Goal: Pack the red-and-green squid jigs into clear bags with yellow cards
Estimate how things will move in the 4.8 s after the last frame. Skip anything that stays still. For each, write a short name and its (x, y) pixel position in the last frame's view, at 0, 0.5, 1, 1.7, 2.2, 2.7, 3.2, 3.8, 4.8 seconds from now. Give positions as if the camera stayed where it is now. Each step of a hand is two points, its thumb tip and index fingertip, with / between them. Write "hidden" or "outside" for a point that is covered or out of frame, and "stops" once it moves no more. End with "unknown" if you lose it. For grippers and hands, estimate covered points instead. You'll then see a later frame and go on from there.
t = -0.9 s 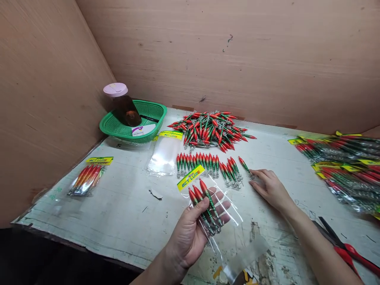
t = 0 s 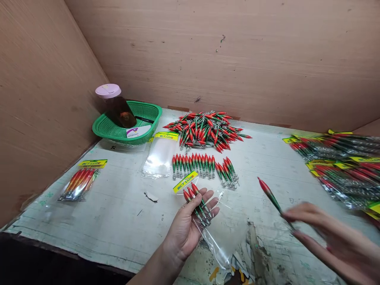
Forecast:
red-and-green squid jig: (199, 199) (201, 199) (200, 197) (196, 197) (193, 197) (191, 195) (195, 198) stops
red-and-green squid jig: (271, 196) (217, 203) (209, 197) (202, 196) (197, 194) (195, 192) (200, 196) stops
red-and-green squid jig: (231, 167) (231, 167) (231, 167) (231, 167) (235, 168) (228, 180) (215, 205) (212, 199) (214, 200)
left hand: (201, 195)/(204, 191) (205, 197)/(209, 193) (203, 197)/(207, 193) (201, 195)/(205, 191) (198, 196)/(201, 191) (197, 194)/(198, 189) (202, 197)/(203, 192) (206, 200)/(208, 197) (205, 199)/(207, 195)
right hand: (278, 224)/(269, 211) (243, 236)/(229, 226) (235, 219)/(233, 221) (234, 219)/(230, 219) (238, 179)/(235, 176) unknown

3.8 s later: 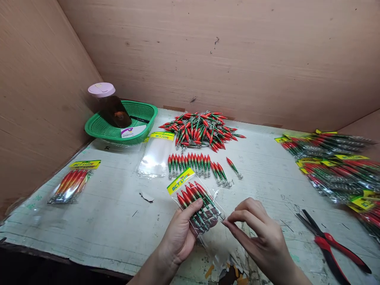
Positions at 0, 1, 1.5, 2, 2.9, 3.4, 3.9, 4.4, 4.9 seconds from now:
red-and-green squid jig: (193, 198) (193, 197) (194, 198) (198, 199) (201, 201) (202, 203) (201, 204) (201, 206) (202, 207)
red-and-green squid jig: (198, 195) (198, 195) (199, 197) (203, 197) (206, 201) (207, 202) (205, 204) (205, 205) (207, 207)
red-and-green squid jig: (207, 197) (208, 198) (207, 196) (210, 196) (213, 205) (212, 202) (210, 203) (211, 204) (212, 206)
left hand: (202, 199)/(204, 195) (201, 198)/(202, 194) (204, 199)/(205, 196) (214, 202)/(209, 197) (200, 232)/(210, 206) (194, 235)/(187, 214) (194, 234)/(186, 216) (185, 243)/(199, 236) (189, 242)/(197, 246)
right hand: (230, 218)/(230, 224) (235, 224)/(226, 223) (235, 223)/(232, 227) (232, 225)/(226, 224) (219, 229)/(216, 232) (213, 244)/(208, 247) (203, 252)/(206, 262) (255, 242)/(243, 233) (226, 250)/(214, 249)

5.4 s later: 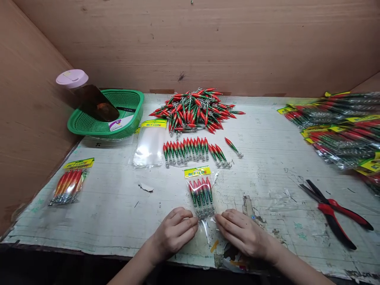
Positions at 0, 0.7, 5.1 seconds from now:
left hand: (192, 229)/(204, 232) (190, 223)/(194, 228) (101, 186)/(109, 177)
right hand: (226, 232)/(217, 230) (219, 219)/(218, 226) (142, 157)/(145, 157)

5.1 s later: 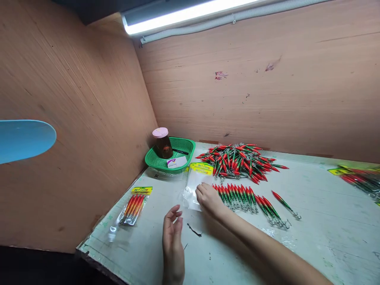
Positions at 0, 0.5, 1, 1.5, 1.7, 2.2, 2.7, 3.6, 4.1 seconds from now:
clear bag with yellow card: (197, 187) (226, 241) (234, 232) (237, 230) (238, 233) (239, 232) (249, 232) (246, 242) (252, 242)
red-and-green squid jig: (283, 203) (283, 203) (295, 204) (276, 275) (258, 258) (248, 245) (245, 228) (236, 232) (240, 235)
red-and-green squid jig: hidden hidden (280, 206) (280, 206) (280, 206) (280, 206) (280, 206) outside (255, 228)
left hand: (177, 214)/(176, 207) (224, 222)/(223, 224) (240, 229)/(231, 219) (246, 218)/(233, 215) (245, 221)/(233, 217) (228, 217)/(234, 213) (242, 224)/(246, 225) (238, 227)/(240, 221) (248, 234)/(253, 228)
right hand: (194, 194)/(196, 195) (276, 249)/(266, 241) (307, 223)/(297, 217) outside outside/(278, 275) (271, 265)/(258, 242) (280, 264)/(271, 247) outside (290, 265)/(273, 242)

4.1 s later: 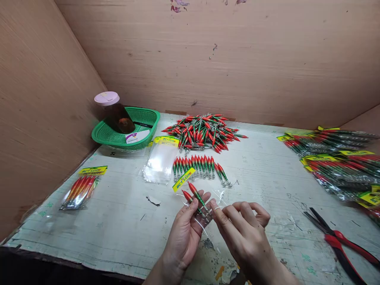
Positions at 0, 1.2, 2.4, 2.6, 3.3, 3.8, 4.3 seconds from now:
clear bag with yellow card: (199, 206) (196, 206) (190, 211) (193, 208) (198, 212) (190, 213) (192, 208)
red-and-green squid jig: (191, 201) (188, 201) (180, 205) (184, 202) (187, 207) (179, 210) (182, 204)
red-and-green squid jig: (198, 196) (192, 197) (185, 200) (188, 198) (192, 202) (184, 204) (186, 200)
red-and-green squid jig: (222, 172) (227, 222) (189, 197) (192, 195) (197, 199) (188, 200) (190, 196)
red-and-green squid jig: (218, 173) (218, 173) (235, 180) (234, 243) (202, 197) (192, 197) (194, 192)
left hand: (197, 200)/(202, 194) (196, 195)/(198, 190) (194, 201)/(192, 192) (197, 200)/(195, 191) (204, 204)/(202, 194) (195, 202)/(195, 195) (196, 199)/(197, 194)
right hand: (220, 223)/(211, 206) (246, 262)/(238, 256) (250, 204)/(244, 197) (280, 272)/(268, 260) (230, 216)/(225, 222) (215, 177)/(214, 174) unknown

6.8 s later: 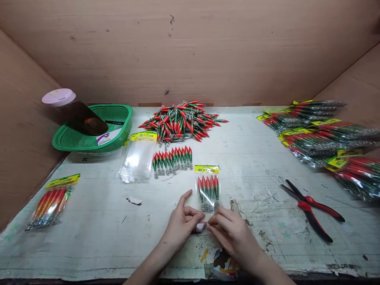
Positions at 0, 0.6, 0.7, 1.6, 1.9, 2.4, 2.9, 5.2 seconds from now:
clear bag with yellow card: hidden hidden hidden hidden hidden (141, 156) (141, 156) (131, 158)
left hand: (206, 214)/(191, 192) (203, 215)/(188, 191) (204, 214)/(188, 191) (198, 217)/(203, 219) (200, 212)/(203, 214) (204, 221)/(203, 226) (197, 206)/(197, 214) (127, 155)/(124, 156)
right hand: (210, 221)/(209, 226) (206, 228)/(207, 235) (229, 223)/(231, 231) (228, 221)/(223, 224) (227, 214)/(221, 216) (228, 216)/(221, 216) (225, 206)/(222, 214) unknown

